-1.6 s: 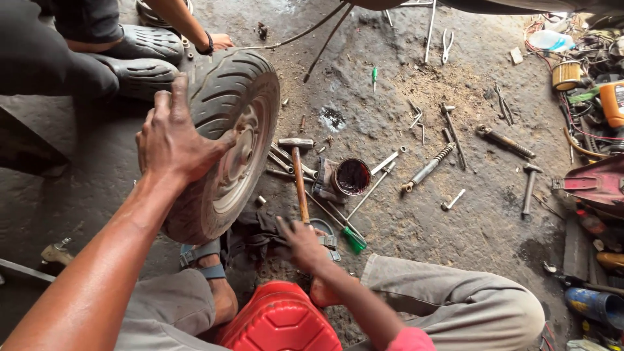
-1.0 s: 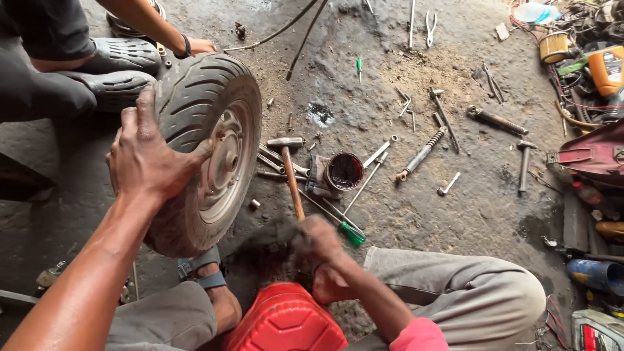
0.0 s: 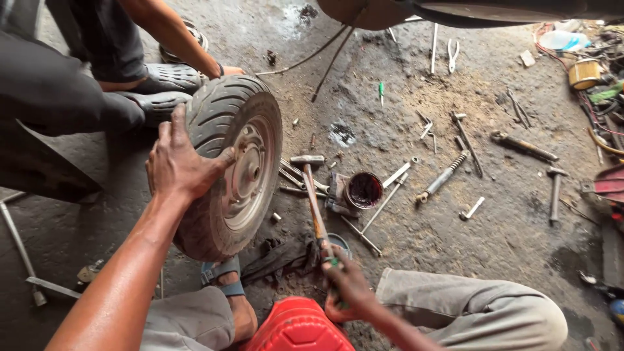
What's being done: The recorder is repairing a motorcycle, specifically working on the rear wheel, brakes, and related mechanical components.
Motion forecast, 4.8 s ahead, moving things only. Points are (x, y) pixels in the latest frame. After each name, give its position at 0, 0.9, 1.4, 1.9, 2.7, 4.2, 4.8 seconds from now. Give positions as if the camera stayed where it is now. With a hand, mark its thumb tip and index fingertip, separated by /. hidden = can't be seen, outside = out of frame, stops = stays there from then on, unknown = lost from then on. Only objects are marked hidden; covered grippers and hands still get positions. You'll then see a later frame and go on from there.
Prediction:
dark cloth rag: (281, 260) (281, 260) (281, 260) (281, 260) (281, 260) (273, 183) (263, 181)
long green-handled screwdriver: (325, 244) (264, 239) (259, 237) (253, 243) (294, 262) (294, 262) hidden
left hand: (231, 152)/(178, 100) (225, 159)/(165, 108) (220, 151)/(157, 111) (225, 151)/(160, 116) (219, 156)/(154, 117) (235, 153)/(177, 109) (237, 158)/(180, 110)
right hand: (327, 266)/(325, 252) (267, 263)/(263, 246) (260, 262)/(258, 244) (251, 259)/(259, 238) (296, 269)/(303, 263) (278, 174)/(275, 173) (260, 174)/(262, 178)

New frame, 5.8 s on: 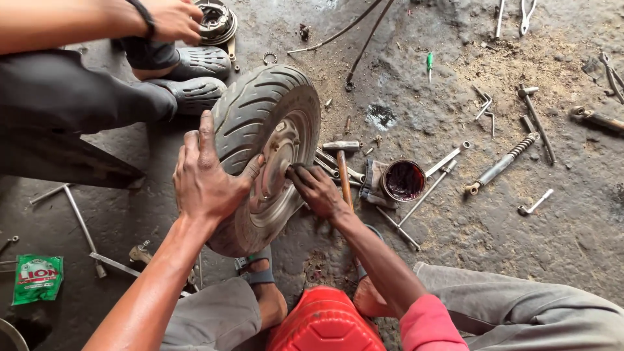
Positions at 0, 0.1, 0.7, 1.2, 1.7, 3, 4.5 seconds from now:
dark cloth rag: (296, 175) (298, 176) (311, 193) (290, 181) (289, 177) (316, 197) (291, 195)
right hand: (299, 185)/(289, 169) (299, 184)/(289, 168) (303, 184)/(299, 177) (288, 193)/(289, 169) (289, 184)/(289, 166) (313, 206)/(329, 198) (316, 192)/(314, 175)

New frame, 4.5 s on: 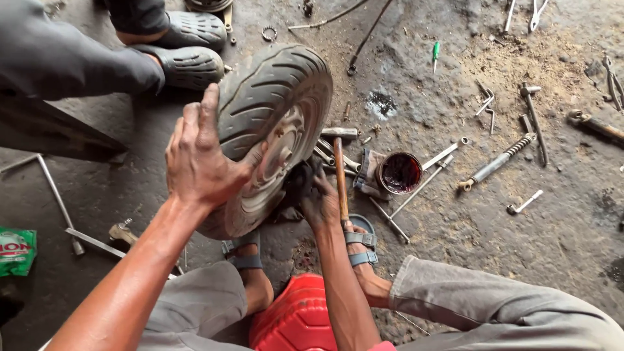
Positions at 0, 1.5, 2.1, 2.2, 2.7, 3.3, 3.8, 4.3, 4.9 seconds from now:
scooter wheel with black tire: (268, 142) (264, 135) (258, 137) (260, 132) (256, 136) (271, 136) (276, 139) stops
dark cloth rag: (299, 182) (307, 161) (282, 154) (282, 158) (361, 215) stops
left hand: (262, 149)/(213, 85) (253, 136)/(196, 81) (254, 136)/(196, 81) (252, 134)/(196, 78) (253, 135)/(200, 78) (277, 133)/(228, 71) (282, 133)/(238, 69) (285, 130)/(238, 69) (292, 131)/(241, 68)
right hand: (319, 180)/(317, 162) (316, 165)/(315, 157) (282, 165)/(279, 150) (288, 168)/(285, 154) (362, 198)/(354, 181) (422, 191)/(404, 179) (402, 193)/(402, 182) (409, 195)/(415, 166) (398, 193)/(404, 170)

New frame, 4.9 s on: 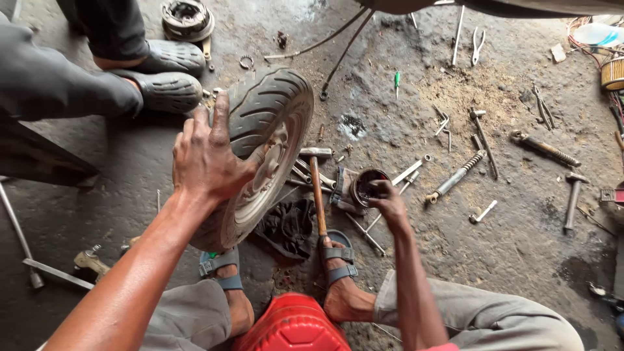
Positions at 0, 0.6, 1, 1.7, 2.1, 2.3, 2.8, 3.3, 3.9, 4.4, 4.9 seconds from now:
right hand: (368, 208)/(373, 186) (264, 206)/(280, 168) (261, 209)/(281, 174) (271, 199)/(276, 174) (263, 193)/(274, 172) (272, 196)/(277, 172) (266, 201)/(276, 166) (292, 203)/(277, 170) (304, 171)/(276, 168) (285, 214)/(273, 173) (268, 213)/(273, 172)

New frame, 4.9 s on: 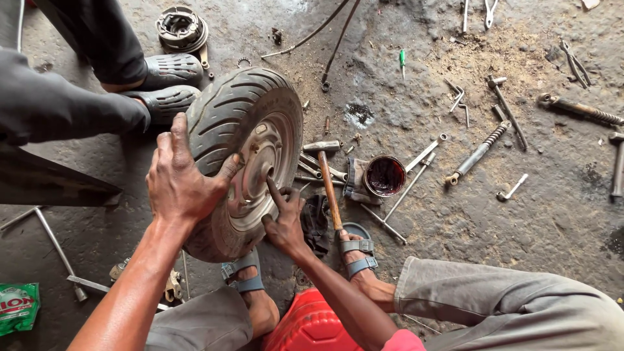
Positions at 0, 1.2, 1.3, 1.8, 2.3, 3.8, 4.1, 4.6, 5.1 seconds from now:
scooter wheel with black tire: (244, 164) (242, 168) (241, 168) (240, 168) (241, 171) (216, 140) (238, 152) (247, 150) (222, 140)
small metal spacer bushing: (326, 87) (326, 87) (326, 87) (326, 87) (326, 87) (326, 87) (326, 87) (331, 92) (318, 148)
left hand: (237, 161)/(181, 113) (238, 162)/(182, 115) (237, 162)/(182, 115) (236, 162)/(179, 115) (236, 162)/(179, 116) (241, 169)/(179, 120) (243, 195)/(196, 163) (214, 197)/(198, 179) (244, 200)/(235, 168)
right hand: (269, 221)/(268, 179) (283, 215)/(272, 178) (292, 211)/(272, 181) (265, 223)/(269, 183) (281, 224)/(288, 194) (323, 118)/(334, 107) (318, 106)/(329, 90) (320, 95)/(326, 95) (333, 153)/(318, 137)

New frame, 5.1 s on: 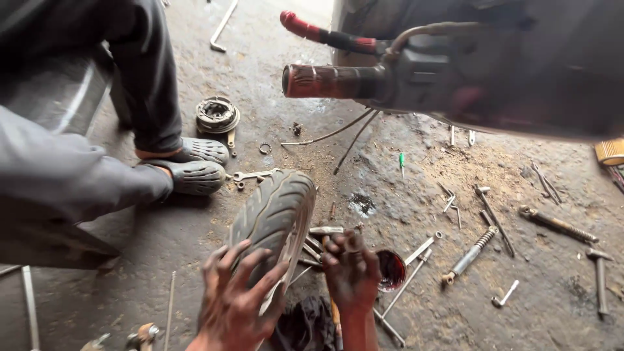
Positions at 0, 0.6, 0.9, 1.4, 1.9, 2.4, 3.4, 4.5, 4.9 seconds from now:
scooter wheel with black tire: (273, 229) (295, 267) (299, 268) (301, 261) stops
dark cloth rag: (304, 325) (304, 325) (304, 325) (304, 325) (307, 319) (339, 291) (327, 265) (330, 276) (352, 280)
small metal spacer bushing: (351, 244) (328, 278) (338, 272) (335, 268) (335, 273) (333, 278) hidden hidden (335, 279)
left hand: (282, 291)/(283, 259) (329, 287)/(326, 270) (336, 275)/(330, 265) (336, 278)/(331, 267) (336, 278)/(332, 270) (333, 282)/(327, 270) (320, 289)/(322, 278) (317, 293)/(323, 279) (323, 286)/(321, 275)
right hand: (365, 250)/(350, 232) (319, 287)/(350, 251) (329, 281)/(368, 244) (307, 328)/(314, 292) (305, 339)/(326, 318) (335, 307)/(342, 297) (336, 263)/(333, 253) (344, 268)/(338, 254) (347, 289)/(348, 262)

